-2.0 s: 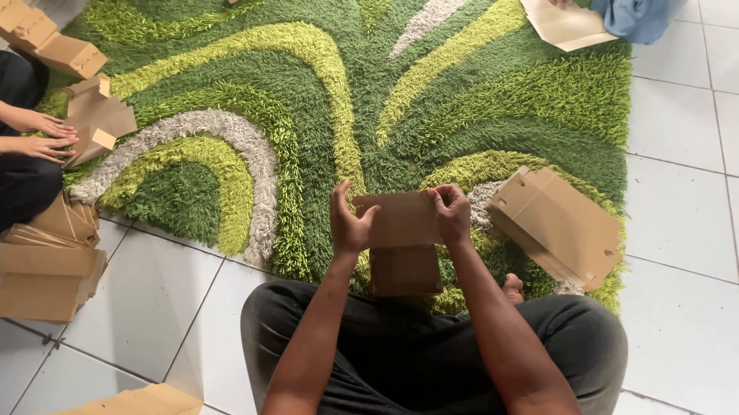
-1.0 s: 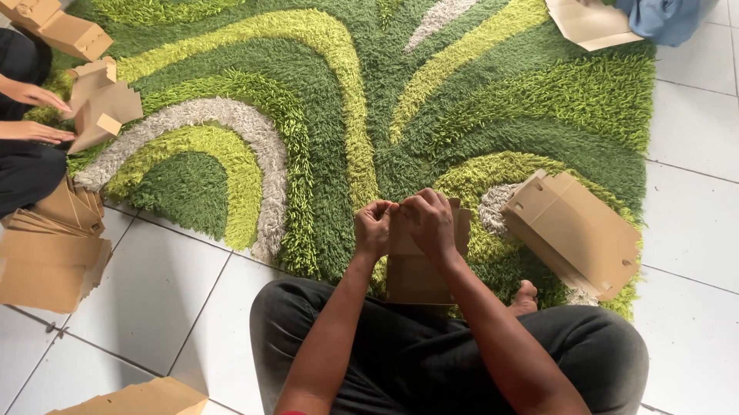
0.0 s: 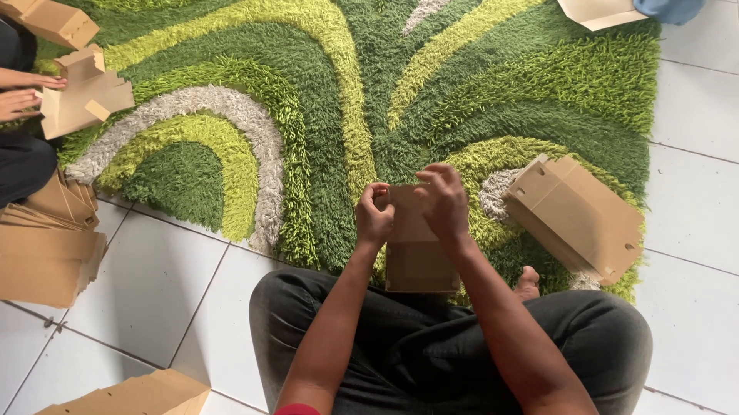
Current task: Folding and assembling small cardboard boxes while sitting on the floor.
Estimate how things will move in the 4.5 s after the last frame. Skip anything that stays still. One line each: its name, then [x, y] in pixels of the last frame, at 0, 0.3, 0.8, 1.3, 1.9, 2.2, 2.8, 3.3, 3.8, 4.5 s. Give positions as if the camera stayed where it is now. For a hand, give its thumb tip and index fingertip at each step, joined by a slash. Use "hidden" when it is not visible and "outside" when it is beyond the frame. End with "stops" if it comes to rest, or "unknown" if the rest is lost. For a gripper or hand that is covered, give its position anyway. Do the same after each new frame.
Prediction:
left hand: [392, 205]/[389, 189] [403, 208]/[391, 182] [399, 211]/[395, 197] [432, 210]/[432, 207] [455, 205]/[452, 206] stops
right hand: [419, 190]/[417, 176] [457, 193]/[467, 180] [457, 199]/[456, 193] [456, 201]/[460, 194] [460, 203]/[465, 191] [459, 201]/[464, 190] [456, 200]/[466, 191] [453, 203]/[466, 195] [460, 207]/[469, 195] [461, 208]/[468, 189]

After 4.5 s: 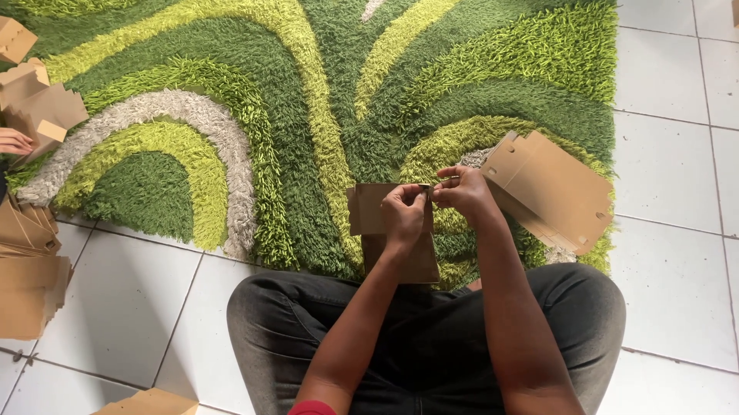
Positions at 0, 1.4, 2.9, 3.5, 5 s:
left hand: [426, 193]/[425, 189] [411, 203]/[411, 198] [362, 196]/[355, 186] [362, 198]/[359, 186] [361, 208]/[361, 199]
right hand: [432, 194]/[438, 174] [435, 188]/[428, 178] [369, 195]/[377, 188] [368, 193]/[378, 186] [366, 201]/[370, 191]

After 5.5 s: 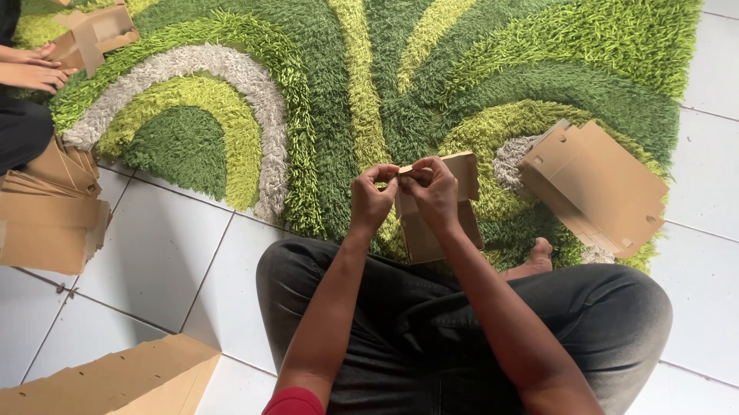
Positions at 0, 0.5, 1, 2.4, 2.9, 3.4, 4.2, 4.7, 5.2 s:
small brown cardboard box: [439, 207] [441, 209] [440, 208] [440, 211] [442, 209] [442, 213] [429, 191] stops
left hand: [394, 180]/[399, 171] [391, 184]/[400, 168] [393, 179]/[396, 167] [395, 183]/[394, 188] [399, 186]/[398, 185] [397, 181]/[400, 178] [391, 166]/[389, 159] [397, 180]/[403, 168] [393, 179]/[406, 172]
right hand: [401, 178]/[412, 169] [399, 181]/[412, 169] [401, 177]/[416, 163] [495, 182]/[498, 165] [474, 169]/[479, 169] [471, 168]/[476, 165] [474, 158]/[468, 145] [474, 170]/[471, 157] [467, 176]/[462, 168]

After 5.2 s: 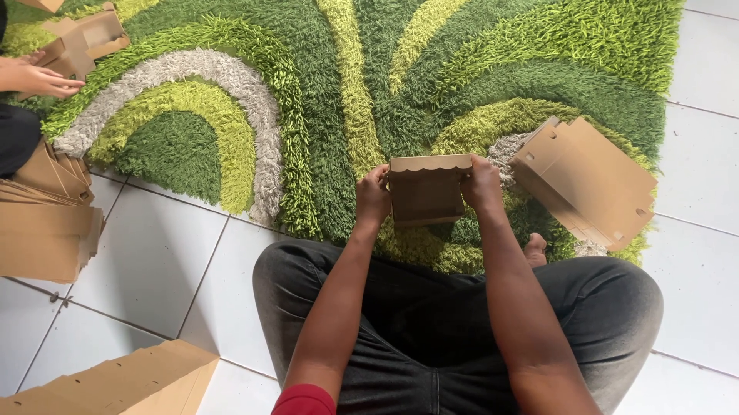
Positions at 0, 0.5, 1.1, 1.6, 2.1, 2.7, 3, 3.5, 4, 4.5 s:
small brown cardboard box: [428, 190] [425, 185] [423, 194] [421, 195] [420, 191] [415, 182] stops
left hand: [387, 177]/[400, 170] [385, 180]/[391, 157] [377, 194]/[391, 169] [386, 171]/[383, 164] [390, 185]/[385, 199] [386, 180]/[378, 190] [387, 181]/[378, 188] [387, 182]/[379, 188] [386, 186]/[374, 189] [392, 194]/[383, 183]
right hand: [461, 173]/[456, 165] [456, 173]/[452, 168] [451, 186]/[451, 163] [464, 162]/[467, 170] [452, 182]/[462, 188] [444, 186]/[452, 186] [444, 189]/[451, 187] [443, 192]/[451, 189] [443, 192]/[455, 189] [439, 194]/[449, 166]

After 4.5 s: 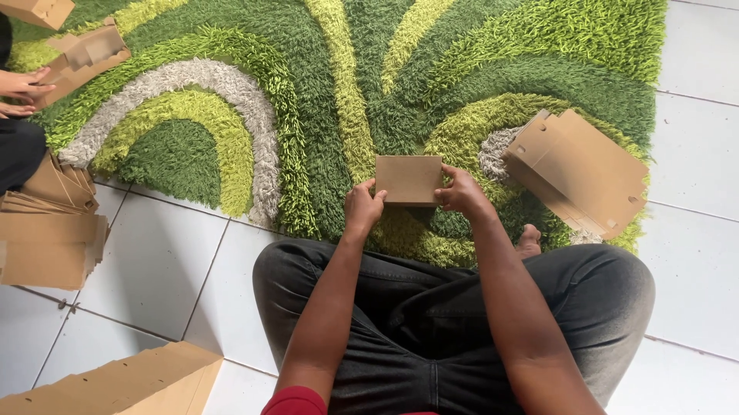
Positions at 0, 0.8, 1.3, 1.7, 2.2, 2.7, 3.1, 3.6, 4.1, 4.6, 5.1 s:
small brown cardboard box: [409, 181] [414, 193] [413, 193] [411, 195] [412, 196] [413, 197] [414, 200] [412, 193] [410, 186] [402, 170] [403, 170]
left hand: [386, 193]/[378, 183] [383, 185]/[379, 181] [379, 185]/[376, 176] [382, 186]/[378, 180] [379, 184]/[377, 174] [384, 191]/[381, 179] [387, 192]/[381, 175] [386, 182]/[378, 169] [389, 213]/[376, 168] [382, 198]/[368, 169] [396, 194]/[374, 183]
right hand: [433, 191]/[442, 163] [441, 173]/[441, 167] [443, 167]/[443, 169] [441, 175]/[443, 170] [442, 176]/[443, 171] [443, 181]/[447, 173] [440, 188]/[443, 172] [442, 167]/[446, 164] [431, 214]/[448, 161] [426, 191]/[435, 167] [430, 191]/[435, 187]

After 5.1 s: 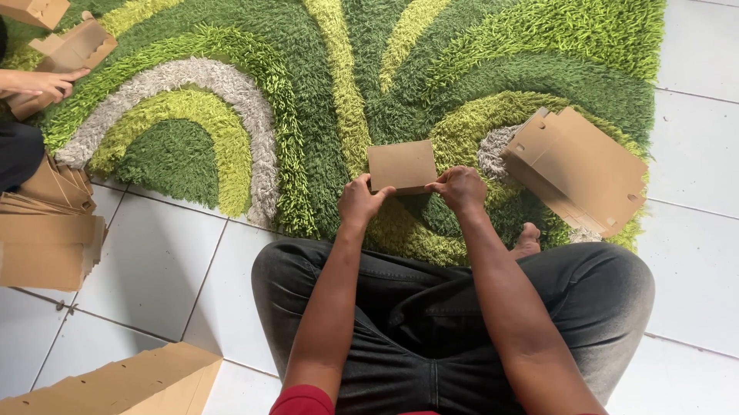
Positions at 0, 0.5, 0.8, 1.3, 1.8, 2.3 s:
left hand: [395, 191]/[373, 180] [381, 187]/[375, 193] [381, 186]/[374, 193] [378, 179]/[363, 184] [396, 200]/[368, 154] [394, 196]/[374, 169]
right hand: [429, 188]/[434, 184] [432, 188]/[434, 187] [431, 186]/[435, 187] [437, 178]/[450, 174] [419, 201]/[437, 144] [421, 193]/[432, 167]

